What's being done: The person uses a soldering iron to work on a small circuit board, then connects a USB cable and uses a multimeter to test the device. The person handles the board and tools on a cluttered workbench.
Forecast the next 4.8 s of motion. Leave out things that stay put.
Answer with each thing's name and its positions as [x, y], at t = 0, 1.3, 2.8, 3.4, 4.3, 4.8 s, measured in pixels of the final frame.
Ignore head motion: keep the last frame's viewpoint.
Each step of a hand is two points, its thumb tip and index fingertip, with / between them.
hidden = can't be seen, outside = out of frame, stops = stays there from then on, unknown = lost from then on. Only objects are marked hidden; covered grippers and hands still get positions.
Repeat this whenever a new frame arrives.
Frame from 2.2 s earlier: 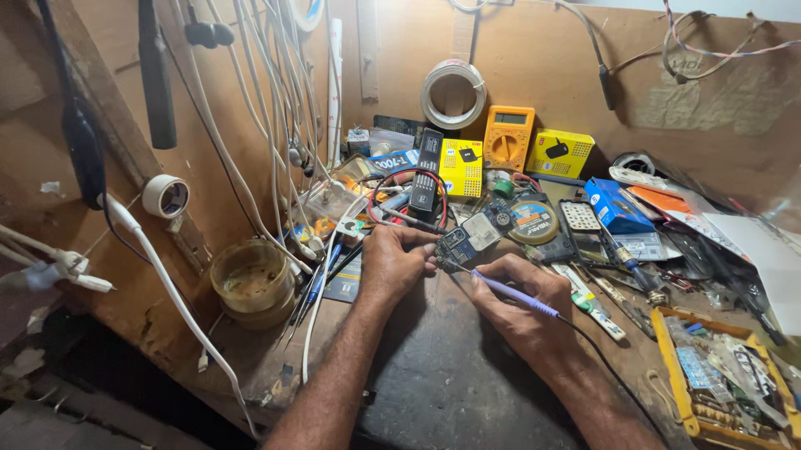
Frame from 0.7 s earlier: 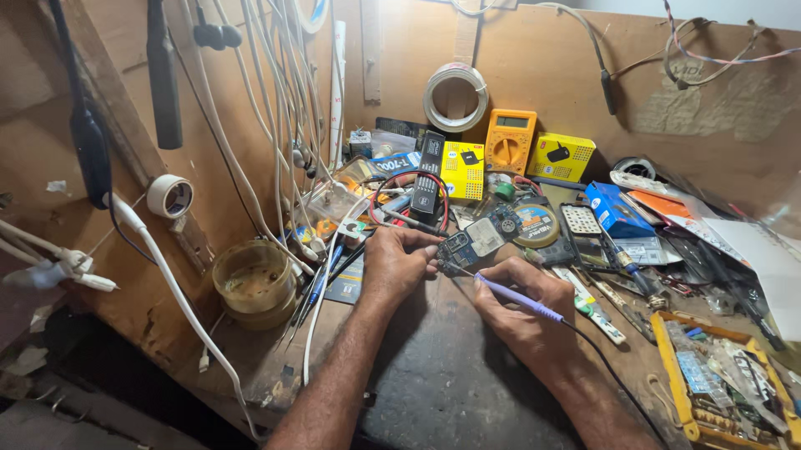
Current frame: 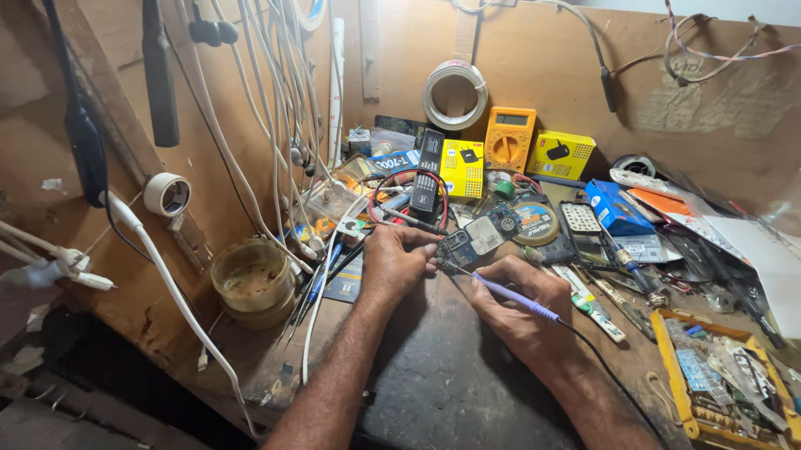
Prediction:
purple soldering iron: [513, 295] [513, 294] [639, 301] outside outside outside
left hand: [431, 246]/[438, 236] [432, 247]/[439, 236] [436, 238]/[434, 252] outside outside [739, 325]/[730, 288]
right hand: [476, 285]/[481, 278] [475, 284]/[482, 276] [599, 280]/[606, 272] outside outside outside

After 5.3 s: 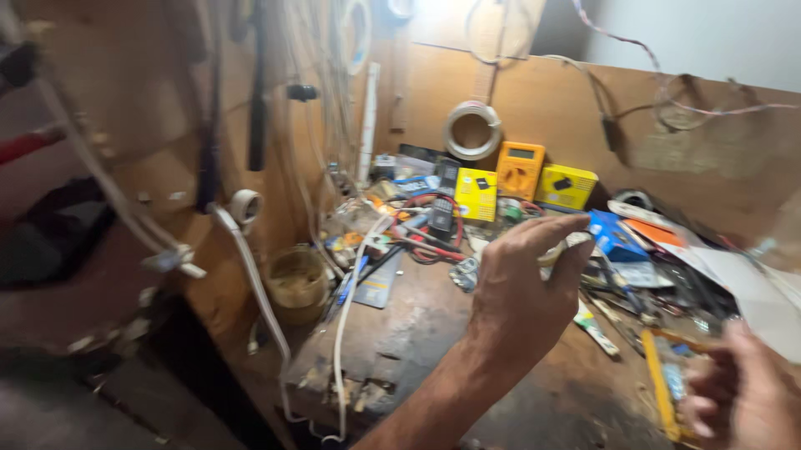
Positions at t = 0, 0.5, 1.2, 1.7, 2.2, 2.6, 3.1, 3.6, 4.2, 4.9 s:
small phone circuit board: [467, 273] [467, 273] [467, 273] [467, 273] [467, 273] [467, 273] [467, 273] [467, 273] [506, 256] [496, 226]
white USB cable: [345, 306] [345, 306] [345, 306] [345, 306] [345, 306] [359, 289] [384, 275] [466, 344] [504, 369] [533, 379]
left hand: [588, 243]/[588, 215] [223, 255]/[215, 219] [272, 309]/[278, 292] [263, 332]/[262, 315] [297, 336]/[295, 314] [375, 351]/[355, 316] [373, 335]/[371, 312] [448, 390]/[439, 370] [501, 271]/[481, 248] [499, 230]/[504, 231]
right hand: [741, 331]/[713, 352] [385, 284]/[383, 299] [433, 291]/[430, 301] [427, 311]/[426, 324] [424, 312]/[424, 323] [423, 324]/[428, 336] [432, 278]/[410, 280] [499, 229]/[490, 230] [593, 272]/[567, 270] [567, 282]/[560, 274]

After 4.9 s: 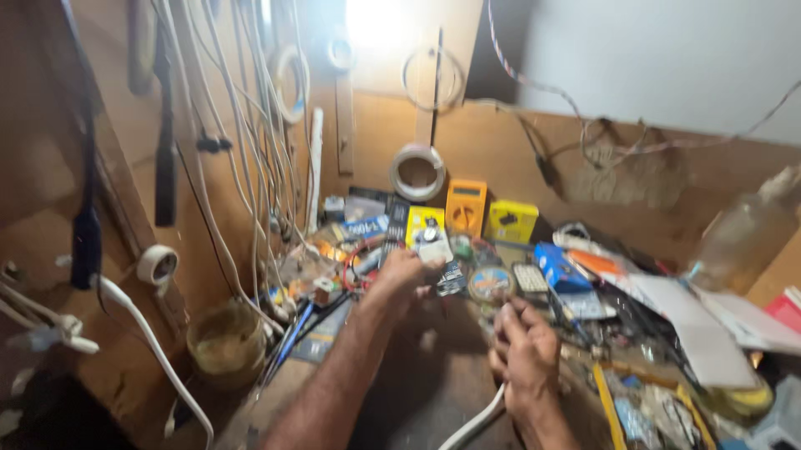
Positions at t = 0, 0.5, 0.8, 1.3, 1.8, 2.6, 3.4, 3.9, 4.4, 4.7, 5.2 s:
left hand: [441, 260]/[447, 261] [439, 269]/[439, 260] [439, 267]/[425, 250] [443, 268]/[409, 241] [447, 274]/[413, 245] [447, 271]/[417, 236] [459, 279]/[411, 239] [464, 282]/[411, 241] [464, 280]/[415, 249] [466, 285]/[414, 242] [464, 288]/[420, 238]
right hand: [507, 309]/[501, 302] [478, 298]/[471, 295] [473, 297]/[465, 301] [479, 295]/[476, 302] [470, 301]/[471, 300] [469, 305]/[470, 302] [472, 300]/[472, 298] [473, 300]/[474, 297] [472, 301]/[474, 294] [473, 301]/[472, 300] [472, 304]/[471, 300]

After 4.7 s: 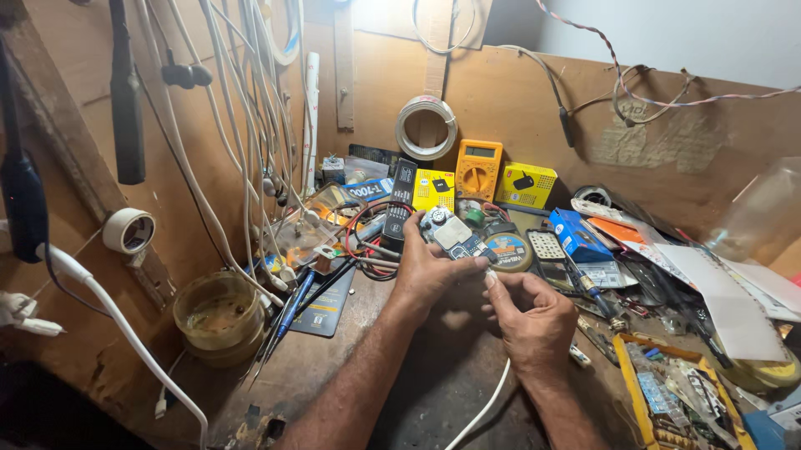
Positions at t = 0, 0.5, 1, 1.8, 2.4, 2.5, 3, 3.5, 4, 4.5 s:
small phone circuit board: [454, 236] [456, 238] [453, 235] [453, 236] [454, 238] [454, 237] [453, 238] [453, 238] [449, 241] [433, 267]
white USB cable: [489, 402] [487, 404] [490, 404] [490, 404] [491, 404] [492, 403] [493, 403] [492, 405] [497, 363] [429, 384]
left hand: [483, 260]/[423, 213] [480, 264]/[429, 209] [481, 265]/[422, 209] [479, 266]/[423, 210] [479, 268]/[422, 211] [479, 267]/[423, 212] [479, 266]/[422, 210] [479, 267]/[423, 210] [470, 262]/[419, 210] [433, 293]/[430, 234]
right hand: [491, 279]/[490, 277] [490, 282]/[489, 278] [487, 283]/[489, 281] [485, 283]/[489, 282] [486, 284]/[489, 284] [485, 285]/[489, 285] [485, 284]/[489, 283] [482, 282]/[490, 282] [515, 265]/[509, 276] [488, 282]/[491, 279]

